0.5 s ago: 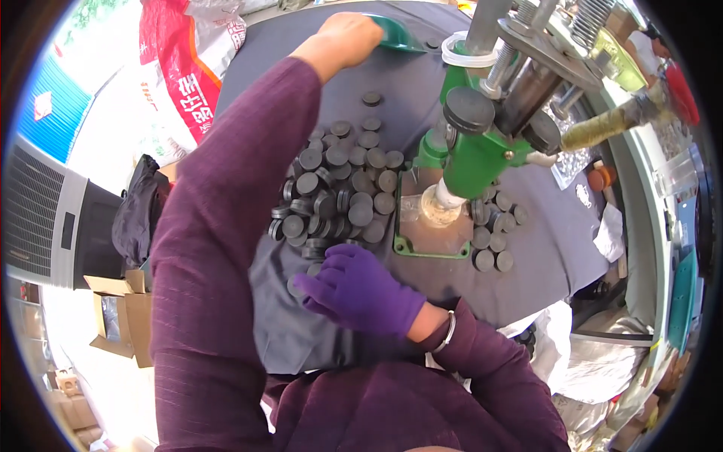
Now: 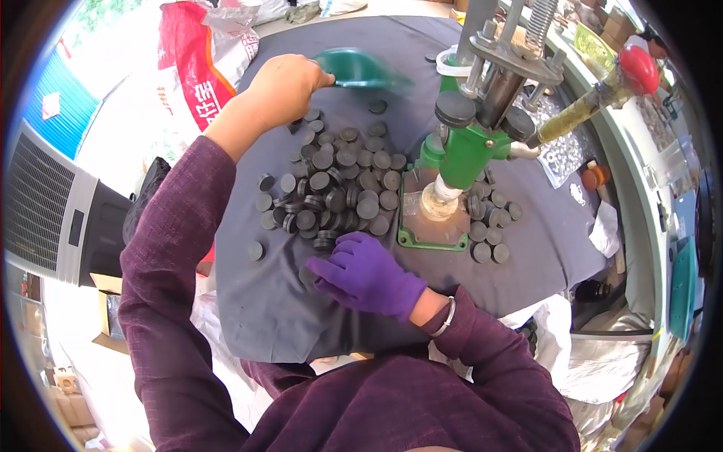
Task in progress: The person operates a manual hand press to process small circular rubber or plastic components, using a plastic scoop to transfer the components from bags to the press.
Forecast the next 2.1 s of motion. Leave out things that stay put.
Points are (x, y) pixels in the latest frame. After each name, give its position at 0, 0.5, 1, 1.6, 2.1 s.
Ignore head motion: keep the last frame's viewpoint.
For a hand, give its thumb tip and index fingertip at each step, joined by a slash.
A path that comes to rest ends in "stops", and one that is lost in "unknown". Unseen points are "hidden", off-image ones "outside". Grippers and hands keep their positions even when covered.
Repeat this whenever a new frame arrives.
green plastic scoop: (356, 69) (405, 46) (367, 93) (208, 134) (186, 166)
left hand: (304, 88)/(327, 79) (396, 62)/(398, 61) (316, 109)/(333, 105) (195, 201)/(197, 170) (184, 243)/(172, 219)
right hand: (323, 284)/(315, 266) (326, 291)/(315, 268) (335, 271)/(321, 251) (393, 198)/(392, 171) (371, 223)/(367, 198)

